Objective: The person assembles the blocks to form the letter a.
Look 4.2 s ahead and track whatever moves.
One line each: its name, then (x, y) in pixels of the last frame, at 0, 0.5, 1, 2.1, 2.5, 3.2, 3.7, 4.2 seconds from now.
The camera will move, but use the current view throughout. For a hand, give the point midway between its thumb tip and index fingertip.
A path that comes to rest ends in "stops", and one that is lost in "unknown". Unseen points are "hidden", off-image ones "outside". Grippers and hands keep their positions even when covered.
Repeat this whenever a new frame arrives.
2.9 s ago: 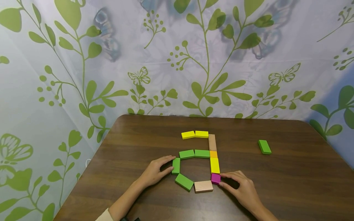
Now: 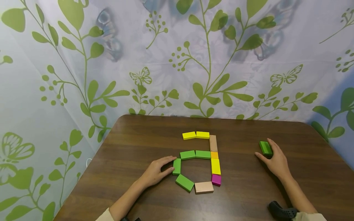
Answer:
green rectangular block: (266, 148) (266, 149) (264, 150) (235, 183) (234, 184) (232, 182) (230, 180) hidden
right hand: (266, 146) (266, 146) (264, 148) (234, 184) (233, 186) (235, 185) (235, 182) unknown

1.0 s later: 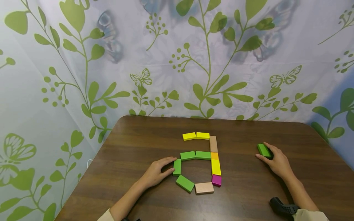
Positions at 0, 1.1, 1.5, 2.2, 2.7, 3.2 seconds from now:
green rectangular block: (264, 150) (235, 183) (234, 184) (232, 182) (231, 180) hidden
right hand: (264, 148) (234, 185) (233, 186) (235, 186) (235, 182) unknown

